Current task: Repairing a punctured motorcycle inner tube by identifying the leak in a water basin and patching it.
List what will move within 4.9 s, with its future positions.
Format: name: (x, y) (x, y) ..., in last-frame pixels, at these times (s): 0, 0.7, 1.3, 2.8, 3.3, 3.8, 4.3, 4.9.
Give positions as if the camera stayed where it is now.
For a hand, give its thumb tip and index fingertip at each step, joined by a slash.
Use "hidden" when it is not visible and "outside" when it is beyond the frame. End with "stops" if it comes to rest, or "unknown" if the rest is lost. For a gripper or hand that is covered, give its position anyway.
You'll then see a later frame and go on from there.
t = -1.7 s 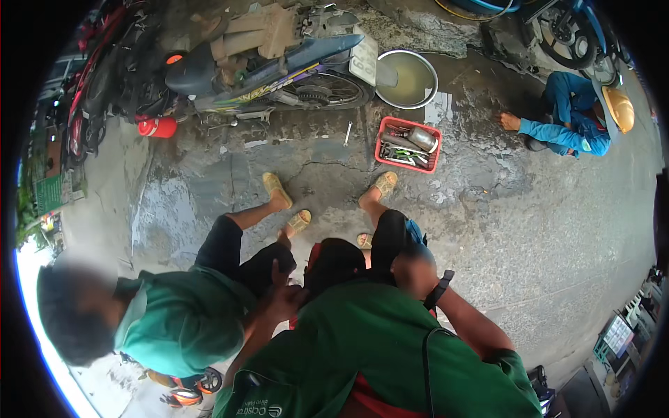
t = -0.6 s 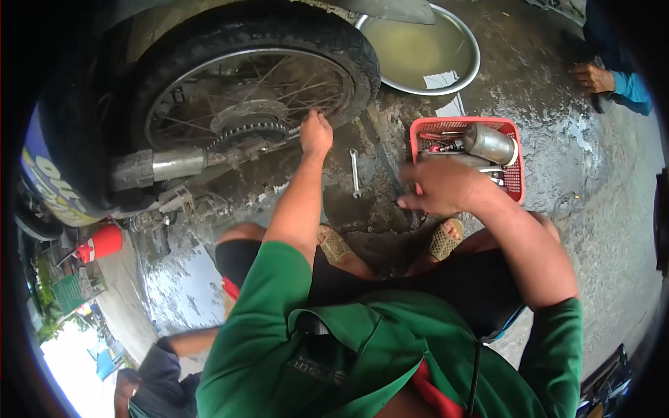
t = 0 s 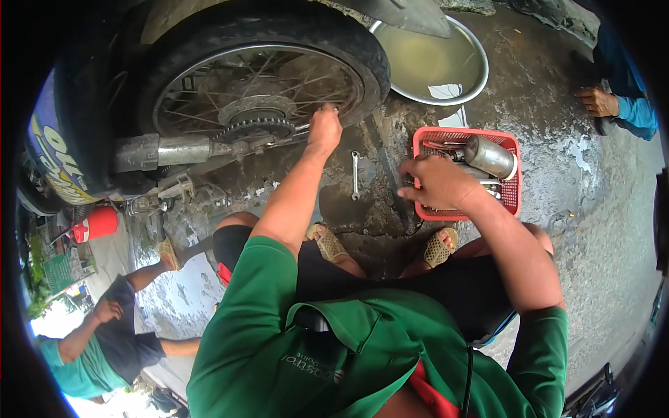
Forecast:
silver combination wrench: (355, 176) (358, 175) (382, 173) (360, 94) (364, 105) (366, 108) (362, 114) (356, 109)
left hand: (333, 113)/(331, 110) (341, 80)/(341, 68) (343, 74)/(350, 69) (349, 85)/(350, 78) (352, 87)/(351, 85) (352, 87)/(351, 87) stops
right hand: (401, 191)/(401, 173) (355, 181)/(363, 178) (369, 172)/(380, 169) (349, 101)/(345, 111) (354, 108)/(354, 130) (353, 112)/(356, 131) (349, 112)/(358, 134) (344, 111)/(344, 131)

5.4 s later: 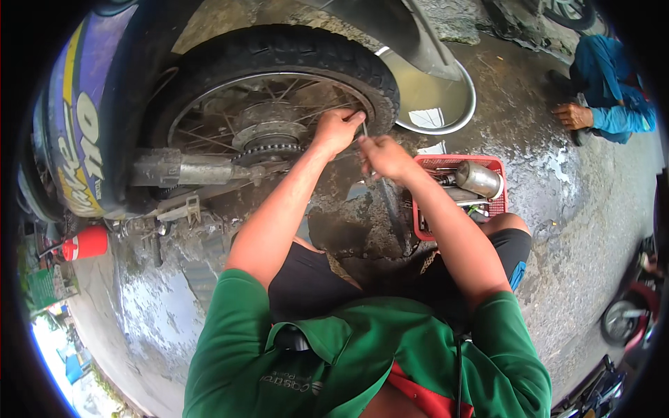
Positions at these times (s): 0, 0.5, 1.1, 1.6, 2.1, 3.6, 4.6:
silver combination wrench: (366, 137) (373, 131) (381, 134) (394, 133) (387, 129) (365, 135) (360, 140)
left hand: (364, 117)/(358, 112) (362, 115)/(358, 111) (367, 115)/(363, 114) (381, 117)/(373, 115) (376, 110)/(369, 110) (352, 118)/(347, 121) (346, 113)/(346, 114)
right hand: (361, 142)/(365, 159) (365, 140)/(368, 159) (378, 143)/(386, 159) (387, 142)/(401, 161) (385, 136)/(396, 151) (362, 143)/(369, 156) (362, 150)/(367, 162)

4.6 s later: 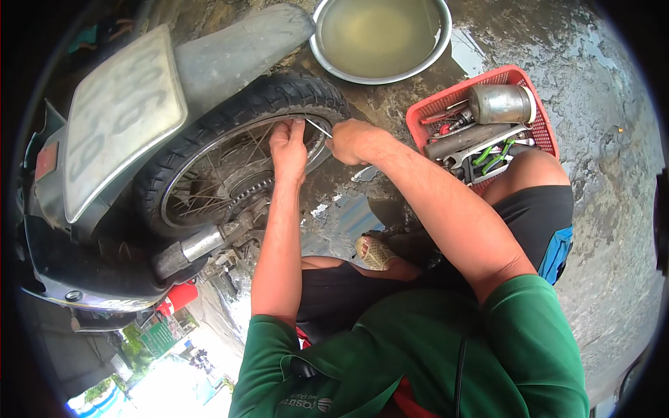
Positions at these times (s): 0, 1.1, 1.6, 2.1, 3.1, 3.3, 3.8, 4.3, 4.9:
silver combination wrench: (327, 134) (343, 127) (332, 128) (325, 133) (324, 135) (333, 129) (325, 128) (321, 123) (340, 109)
left hand: (298, 117)/(302, 116) (314, 113)/(317, 111) (307, 113)/(312, 106) (300, 117)/(303, 113) (311, 112)/(311, 110) (317, 110)/(317, 107) (301, 105)/(308, 100) (301, 104)/(310, 98) (307, 102)/(311, 97)
right hand: (332, 144)/(350, 149) (340, 137)/(359, 139) (343, 145)/(346, 136) (328, 140)/(333, 139) (322, 151)/(339, 163) (331, 142)/(345, 150) (327, 140)/(346, 143) (317, 135)/(346, 133) (337, 122)/(357, 120)

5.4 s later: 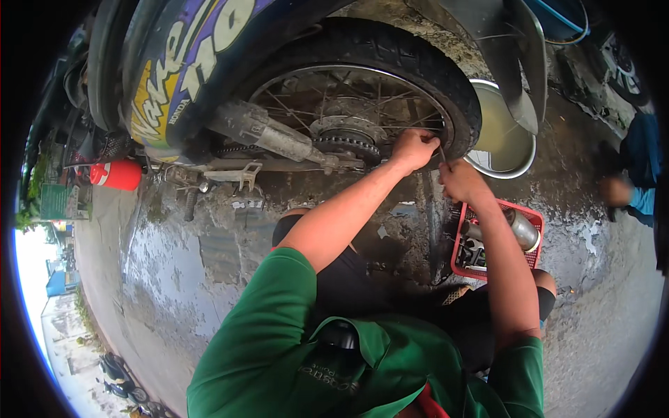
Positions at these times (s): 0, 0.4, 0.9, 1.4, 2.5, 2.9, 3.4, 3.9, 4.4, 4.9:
left hand: (440, 140)/(435, 140) (442, 139)/(438, 140) (445, 129)/(447, 132) (448, 134)/(447, 133) (443, 138)/(443, 140) (441, 143)/(435, 141) (444, 147)/(439, 145) (443, 136)/(437, 132) (439, 143)/(434, 140) (435, 145)/(430, 143)

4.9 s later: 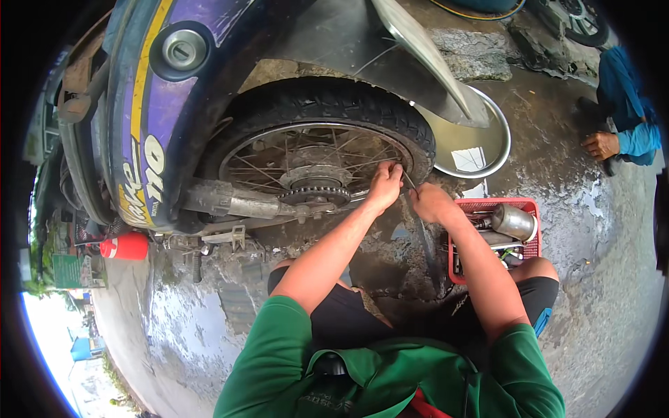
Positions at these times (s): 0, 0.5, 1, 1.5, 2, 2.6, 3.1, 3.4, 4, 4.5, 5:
silver combination wrench: (412, 185) (399, 183) (393, 191) (386, 190) (385, 188) (384, 185) (397, 186) (392, 197) (407, 183) (409, 180) (401, 189)
left hand: (400, 167)/(396, 165) (385, 166)/(384, 168) (389, 171)/(385, 170) (379, 169)/(378, 171) (378, 169)/(377, 170) (378, 173)/(376, 167) (387, 171)/(386, 174) (390, 174)/(387, 170) (396, 168)/(392, 169) (401, 164)/(399, 165) (396, 168)/(397, 165)
right hand: (412, 192)/(421, 203) (400, 184)/(407, 195) (393, 202)/(398, 207) (388, 216)/(385, 209) (394, 204)/(390, 200) (391, 206)/(388, 205) (396, 191)/(400, 196) (387, 201)/(393, 208) (405, 186)/(408, 202) (411, 180)/(407, 196) (401, 200)/(407, 201)

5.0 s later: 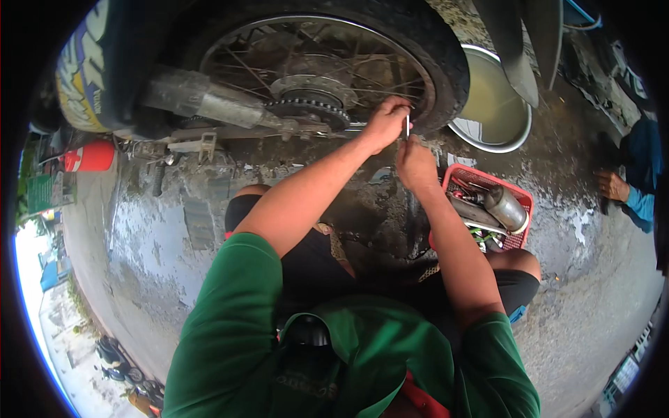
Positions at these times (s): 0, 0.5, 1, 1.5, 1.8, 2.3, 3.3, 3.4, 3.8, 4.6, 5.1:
silver combination wrench: (407, 133) (408, 133) (424, 128) (448, 183) (418, 148) (410, 134) (423, 125) (420, 125) (402, 130) stops
right hand: (403, 143)/(409, 147) (403, 139)/(400, 151) (427, 145)/(433, 155) (456, 189)/(461, 196) (420, 162)/(426, 164) (402, 141)/(402, 148) (428, 133)/(431, 137) (426, 135)/(429, 139) (395, 134)/(390, 141) (389, 138)/(384, 149) (392, 139)/(388, 148)

